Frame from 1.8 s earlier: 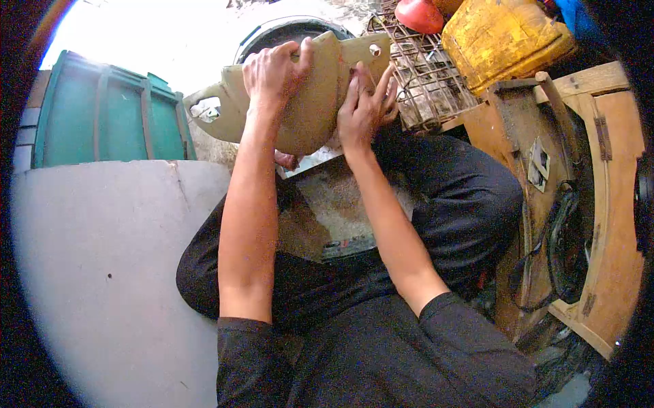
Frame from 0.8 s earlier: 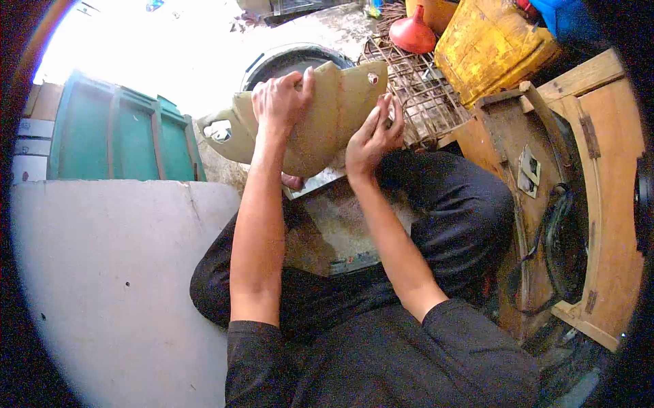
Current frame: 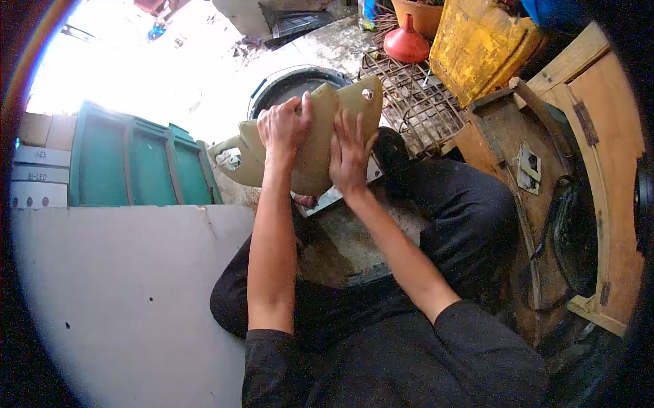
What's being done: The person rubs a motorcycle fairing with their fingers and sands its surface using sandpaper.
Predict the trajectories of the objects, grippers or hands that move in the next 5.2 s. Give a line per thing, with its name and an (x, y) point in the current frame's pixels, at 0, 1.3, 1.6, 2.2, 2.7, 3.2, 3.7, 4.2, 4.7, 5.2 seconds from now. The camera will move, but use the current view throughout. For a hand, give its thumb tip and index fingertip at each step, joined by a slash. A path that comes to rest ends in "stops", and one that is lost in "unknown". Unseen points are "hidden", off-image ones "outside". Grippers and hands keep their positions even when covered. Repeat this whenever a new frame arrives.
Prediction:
right hand: (332, 139)/(336, 115) (341, 117)/(342, 96) (362, 113)/(368, 93) (358, 117)/(370, 98) (362, 107)/(372, 90) (365, 113)/(376, 97) (359, 118)/(366, 100) (327, 190)/(334, 166) (326, 198)/(323, 178) (310, 180)/(306, 158)

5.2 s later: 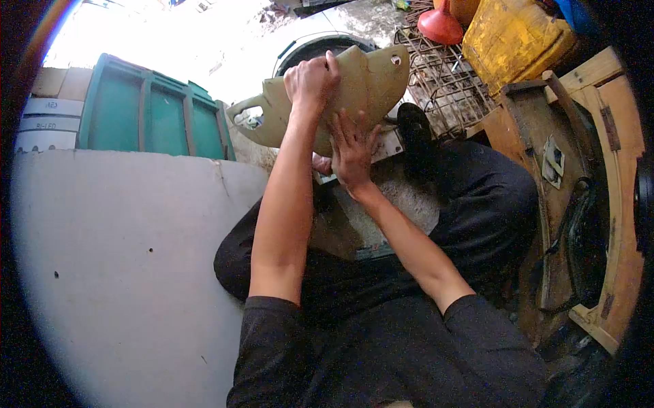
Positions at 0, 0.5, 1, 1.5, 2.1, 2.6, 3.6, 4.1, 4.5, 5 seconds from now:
olive-beige motorcycle fairing: (332, 104) (326, 107) (332, 108) (309, 107) (304, 112) (316, 105) (317, 101) (313, 103) (314, 107) (317, 111)
worn brown sandpaper piece: hidden hidden hidden (355, 124) (321, 167) (332, 149) (340, 140) hidden hidden hidden
left hand: (331, 54)/(324, 68) (329, 54)/(323, 70) (331, 54)/(326, 69) (290, 61)/(293, 64) (321, 156)/(318, 156) (350, 154)/(335, 138) (364, 143)/(339, 129) (324, 131)/(298, 131) (297, 137)/(292, 133) (286, 155)/(294, 134)
right hand: (333, 141)/(333, 118) (342, 167)/(335, 150) (348, 153)/(340, 133) (365, 111)/(353, 104) (331, 65)/(339, 69) (310, 82)/(310, 68) (309, 70)/(314, 66) (303, 74)/(326, 63) (300, 71)/(328, 66) (303, 72)/(335, 68)

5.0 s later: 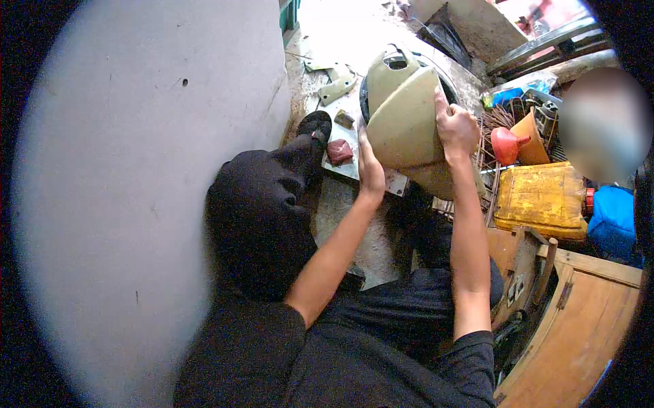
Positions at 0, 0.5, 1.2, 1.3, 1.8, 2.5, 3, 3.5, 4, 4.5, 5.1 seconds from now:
worn brown sandpaper piece: hidden (373, 138) (368, 120) (368, 128) (364, 117) (364, 124) (361, 130) (367, 127) (361, 126) (367, 127) (361, 125)
left hand: (357, 129)/(369, 118) (385, 150)/(371, 133) (380, 124)/(366, 115) (379, 133)/(365, 124) (369, 116)/(373, 121) (375, 127)/(363, 119) (365, 132)/(366, 130) (375, 132)/(368, 122) (367, 131)/(368, 132) (370, 124)/(368, 123) (369, 122)/(369, 128)
right hand: (438, 94)/(449, 112) (442, 91)/(448, 110) (446, 95)/(447, 111) (445, 92)/(446, 107) (446, 95)/(446, 108) (446, 97)/(446, 111) (449, 97)/(448, 110) stops

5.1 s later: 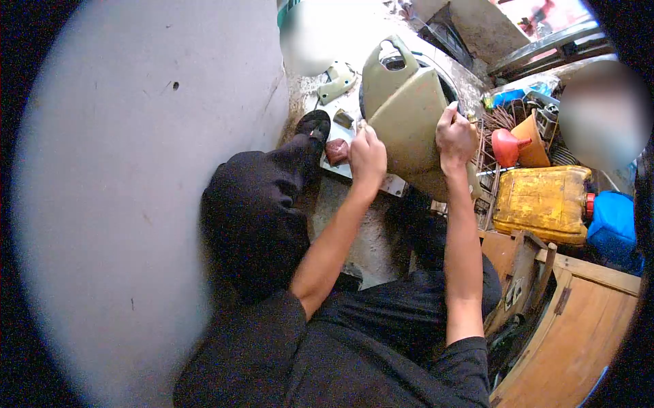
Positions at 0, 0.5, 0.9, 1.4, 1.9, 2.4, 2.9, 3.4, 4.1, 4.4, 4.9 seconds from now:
worn brown sandpaper piece: (360, 126) (361, 127) (358, 144) (369, 170) (379, 177) (379, 173) (378, 175) (369, 171) (366, 141) (362, 135) (356, 128)
left hand: (368, 123)/(368, 129) (365, 128)/(365, 129) (355, 139)/(367, 137) (356, 152)/(366, 140) (368, 163)/(376, 151) (370, 155)/(380, 143) (366, 157)/(379, 146) (353, 153)/(366, 142) (370, 142)/(368, 139) (369, 139)/(359, 128) (365, 129)/(362, 129)

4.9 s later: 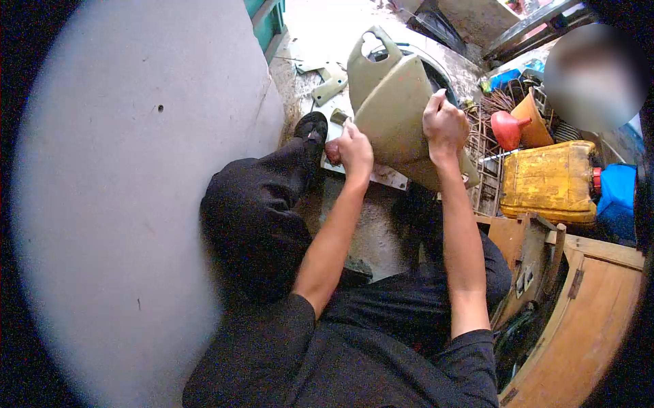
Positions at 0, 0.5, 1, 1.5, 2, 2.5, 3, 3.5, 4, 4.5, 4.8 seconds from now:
olive-beige motorcycle fairing: (399, 112) (403, 113) (399, 111) (400, 111) (399, 111) (401, 113) (406, 114) (408, 115) (412, 114) stops
worn brown sandpaper piece: (347, 125) (354, 113) (345, 117) (357, 123) (368, 134) (353, 125) (355, 116) (360, 110) (367, 107) (364, 102) (378, 98)
left hand: (355, 125)/(354, 125) (369, 123)/(364, 121) (349, 114)/(351, 111) (363, 130)/(355, 118) (366, 139)/(359, 126) (364, 131)/(355, 118) (357, 113)/(358, 109) (369, 116)/(366, 107) (378, 111)/(369, 102) (388, 104)/(378, 91) (389, 104)/(379, 92)

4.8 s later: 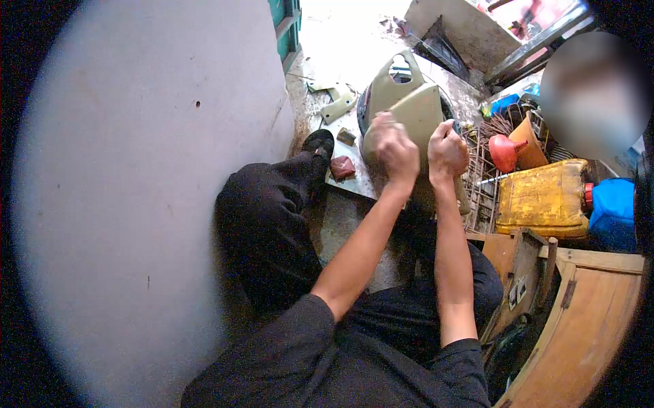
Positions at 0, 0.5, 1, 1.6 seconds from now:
olive-beige motorcycle fairing: (417, 133) (410, 132) (407, 132) (427, 110)
worn brown sandpaper piece: (383, 118) (372, 134) (366, 153) (364, 116)
left hand: (393, 124)/(385, 113) (394, 147)/(383, 129) (379, 160)/(366, 147) (362, 122)/(367, 110)
right hand: (448, 115)/(445, 134) (447, 118)/(444, 136) (448, 112)/(446, 129) (471, 107)/(457, 122)

